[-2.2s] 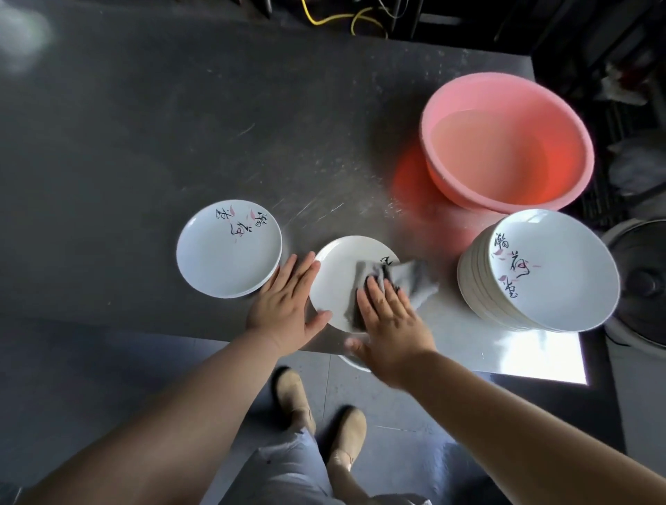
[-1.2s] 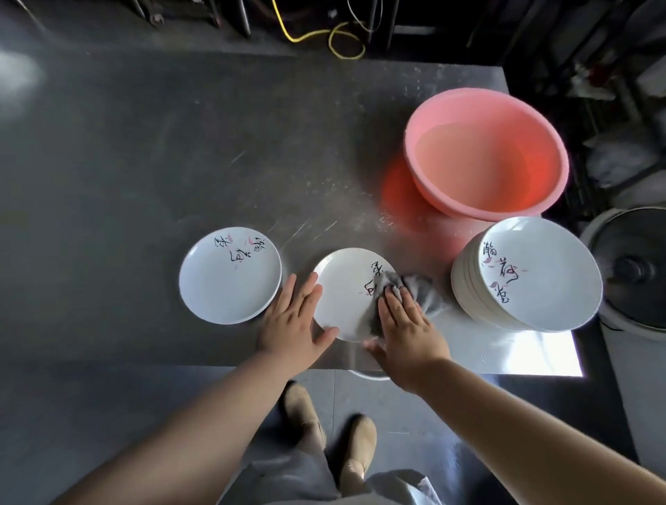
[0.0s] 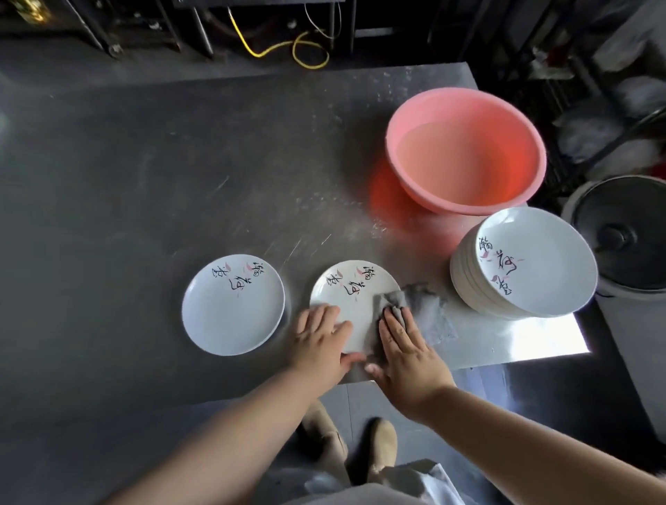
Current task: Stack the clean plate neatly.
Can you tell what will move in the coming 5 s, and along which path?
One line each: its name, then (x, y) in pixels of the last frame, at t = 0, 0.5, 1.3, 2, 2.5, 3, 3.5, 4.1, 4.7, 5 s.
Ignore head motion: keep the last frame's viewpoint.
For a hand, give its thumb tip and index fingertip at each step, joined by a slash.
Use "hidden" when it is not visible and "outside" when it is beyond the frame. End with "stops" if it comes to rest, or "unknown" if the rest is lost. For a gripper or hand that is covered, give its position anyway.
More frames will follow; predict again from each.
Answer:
white plate with calligraphy: (356, 306) (359, 293) (359, 285) (356, 280) (357, 270) (362, 232) (329, 141) (349, 103) (479, 107) (512, 119)
gray wiping cloth: (412, 313) (409, 302) (403, 303) (405, 308) (410, 286) (387, 173) (382, 105) (408, 61) outside outside
left hand: (362, 356)/(341, 336) (342, 342)/(344, 318) (350, 338)/(345, 311) (337, 295)/(319, 274) (302, 241)/(320, 287) (332, 211)/(348, 182) (294, 142)/(309, 96) (293, 106)/(303, 50) (448, 48)/outside (470, 61)/outside
right hand: (368, 361)/(386, 321) (363, 330)/(389, 298) (360, 335)/(384, 302) (421, 295)/(407, 300) (419, 253)/(403, 262) (356, 207)/(356, 163) (313, 217)/(340, 110) (369, 164)/(396, 63) outside outside

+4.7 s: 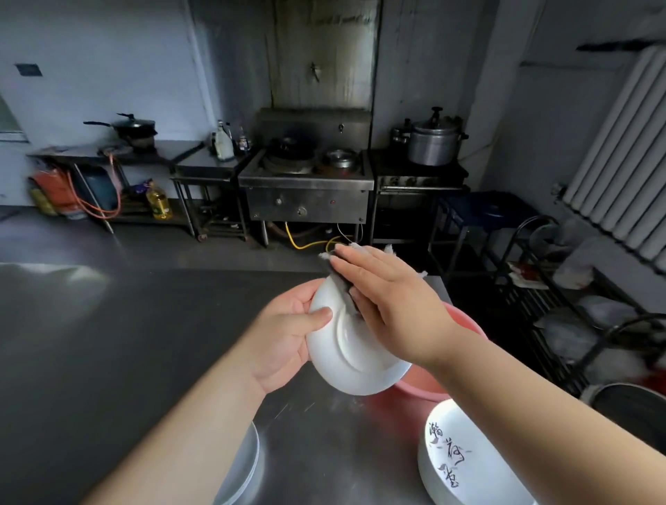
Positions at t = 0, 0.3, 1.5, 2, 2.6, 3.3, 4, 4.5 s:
white plate with calligraphy: (356, 336) (372, 344) (369, 312) (361, 309) (348, 313) (337, 312) (432, 350) (520, 463)
gray wiping cloth: (352, 281) (359, 290) (411, 285) (404, 292) (393, 306) (382, 296) (473, 350) outside
left hand: (335, 313)/(350, 287) (344, 319)/(359, 291) (348, 324)/(344, 283) (347, 326)/(333, 281) (330, 318)/(323, 284) (316, 300)/(340, 293) (421, 344)/(423, 326) (498, 423)/(505, 412)
right hand: (358, 283)/(342, 255) (366, 294)/(352, 262) (413, 303)/(411, 266) (407, 305)/(413, 267) (384, 345)/(398, 300) (385, 317)/(390, 284) (475, 353)/(478, 325) (572, 453)/(576, 490)

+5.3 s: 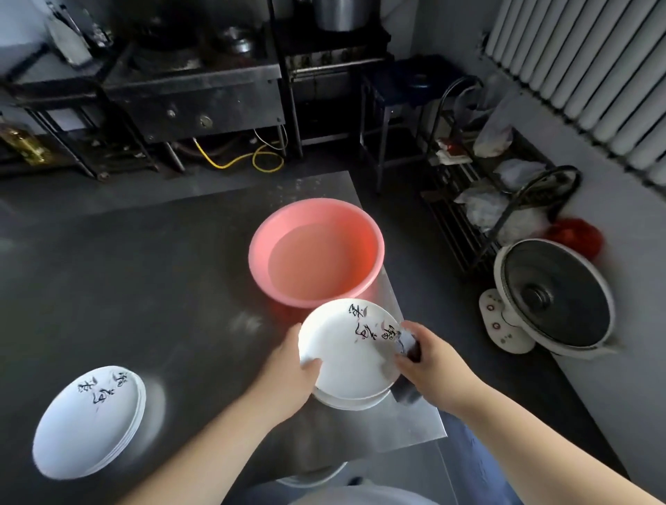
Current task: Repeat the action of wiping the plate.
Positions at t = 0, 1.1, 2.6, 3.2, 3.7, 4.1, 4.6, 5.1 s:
white plate with calligraphy: (87, 421) (87, 421) (125, 391) (241, 403) stops
gray wiping cloth: (408, 370) (181, 365) (172, 398) (283, 427) (239, 382) (253, 386) (239, 381) (240, 402)
left hand: (314, 357)/(311, 326) (106, 397)/(99, 371) (66, 429)/(56, 410) (202, 435)/(195, 411) (198, 443)/(182, 402) (204, 443)/(187, 399) (206, 443)/(186, 400) (205, 443)/(192, 401)
right hand: (398, 360)/(391, 330) (141, 386)/(183, 347) (164, 391)/(170, 383) (276, 402)/(285, 397) (235, 390)/(236, 372) (222, 412)/(227, 372) (205, 427)/(216, 377) (202, 476)/(202, 420)

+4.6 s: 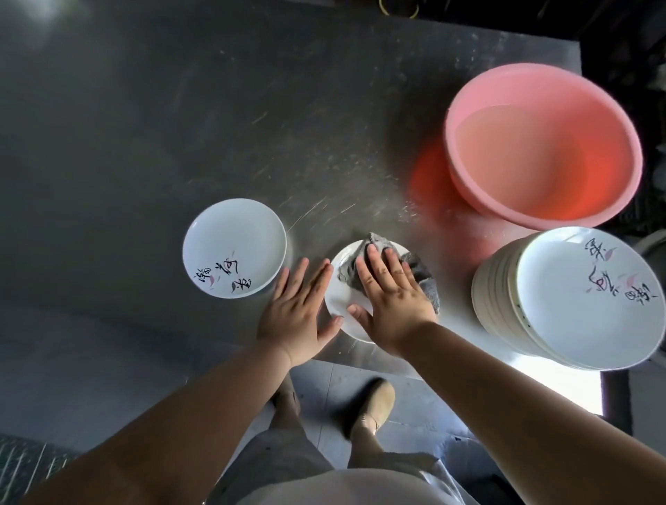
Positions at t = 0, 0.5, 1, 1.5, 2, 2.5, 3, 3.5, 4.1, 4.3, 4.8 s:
white plate with calligraphy: (369, 291) (373, 291) (376, 290) (373, 287) (374, 287) (370, 290) (373, 293) (370, 283) (371, 274) stops
gray wiping cloth: (393, 271) (395, 293) (392, 300) (401, 278) (401, 313) (401, 270) (411, 301) (406, 293) (397, 271) (402, 301) (396, 288)
left hand: (338, 314)/(325, 265) (336, 314)/(330, 268) (337, 314)/(329, 268) (336, 312)/(327, 267) (331, 312)/(324, 266) (329, 312)/(326, 267) (340, 320)/(325, 272) (350, 320)/(333, 281) (341, 309)/(336, 294) (341, 308)/(339, 294) (347, 313)/(353, 274)
right hand: (351, 303)/(364, 255) (347, 349)/(344, 293) (358, 356)/(353, 301) (376, 322)/(386, 271) (372, 365)/(380, 312) (375, 309)/(383, 263) (379, 339)/(395, 296) (373, 323)/(391, 279) (383, 305)/(393, 260) (371, 332)/(387, 291) (388, 329)/(389, 282)

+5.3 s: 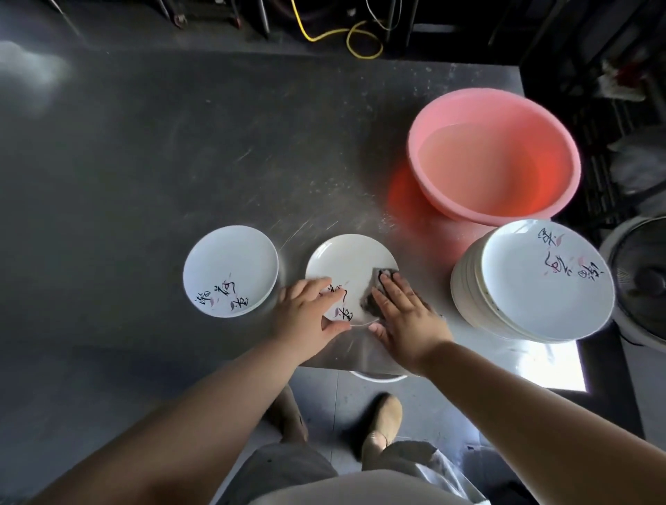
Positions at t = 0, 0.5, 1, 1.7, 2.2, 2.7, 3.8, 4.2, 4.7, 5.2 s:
white plate with calligraphy: (352, 280) (353, 286) (348, 284) (352, 259) (361, 182) (370, 61) (383, 82) (372, 80) (367, 22) outside
gray wiping cloth: (382, 291) (382, 302) (378, 307) (404, 289) (412, 130) (429, 54) outside outside outside outside
left hand: (347, 328)/(339, 296) (329, 331)/(323, 303) (337, 327)/(328, 310) (292, 231)/(307, 266) (327, 160)/(333, 121) (306, 50)/outside outside (319, 6)/outside outside outside
right hand: (368, 323)/(377, 285) (357, 343)/(369, 300) (371, 333)/(373, 308) (418, 257)/(404, 248) (353, 164)/(363, 106) (334, 157)/(362, 30) outside outside outside (456, 61)/outside

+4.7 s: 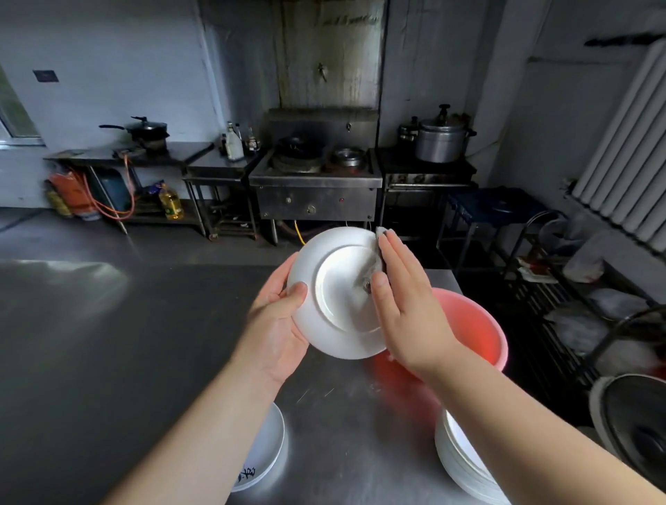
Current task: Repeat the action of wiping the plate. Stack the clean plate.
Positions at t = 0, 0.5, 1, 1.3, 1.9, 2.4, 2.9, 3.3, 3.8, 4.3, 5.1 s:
white plate with calligraphy: (343, 293) (353, 279) (339, 290) (348, 279) (347, 287) (341, 276) (337, 279) (356, 289) (468, 393) (533, 418) (500, 430)
gray wiping cloth: (371, 269) (388, 297) (375, 311) (378, 303) (377, 310) (386, 274) (379, 283) (399, 306) (598, 476) (630, 502) (554, 443)
left hand: (307, 288)/(311, 256) (319, 285)/(314, 252) (310, 291)/(313, 262) (330, 293)/(325, 262) (333, 305)/(317, 266) (326, 277)/(319, 252) (334, 285)/(330, 262) (331, 294)/(341, 277) (437, 352)/(452, 347) (487, 365)/(482, 385) (464, 418)/(453, 397)
right hand: (378, 270)/(389, 235) (371, 317)/(402, 275) (354, 342)/(385, 290) (354, 327)/(393, 281) (357, 326)/(392, 287) (397, 276)/(390, 252) (384, 290)/(395, 267) (387, 323)/(407, 291) (525, 378)/(541, 420) (592, 400)/(589, 438) (551, 438)/(546, 419)

